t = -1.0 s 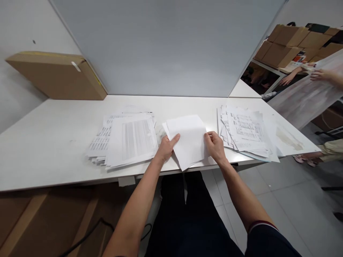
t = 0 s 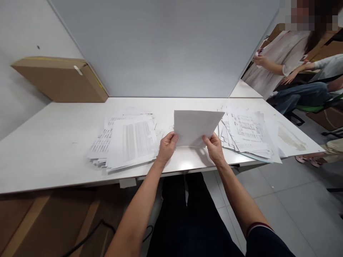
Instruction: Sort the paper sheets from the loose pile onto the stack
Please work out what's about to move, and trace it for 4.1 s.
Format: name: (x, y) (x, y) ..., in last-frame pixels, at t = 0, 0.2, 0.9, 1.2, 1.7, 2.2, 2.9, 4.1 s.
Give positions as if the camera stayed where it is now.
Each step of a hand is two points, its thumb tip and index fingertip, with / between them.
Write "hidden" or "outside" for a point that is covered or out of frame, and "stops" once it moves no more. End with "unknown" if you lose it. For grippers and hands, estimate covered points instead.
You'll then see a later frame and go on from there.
white paper sheets: (195, 128) (194, 129) (198, 136) (194, 138) (203, 136) (210, 149) (208, 148) (133, 141)
left hand: (178, 136)/(180, 134) (179, 136)/(180, 138) (174, 140)/(168, 126) (183, 141)/(183, 135) (179, 139)/(181, 135) (175, 145)/(185, 132) (174, 145)/(185, 133) (179, 142)/(184, 133)
right hand: (205, 135)/(202, 130) (203, 136)/(200, 132) (215, 133)/(216, 138) (213, 136)/(212, 140) (217, 130)/(219, 134) (218, 146)/(220, 147) (215, 144)/(215, 145) (172, 128)/(172, 127)

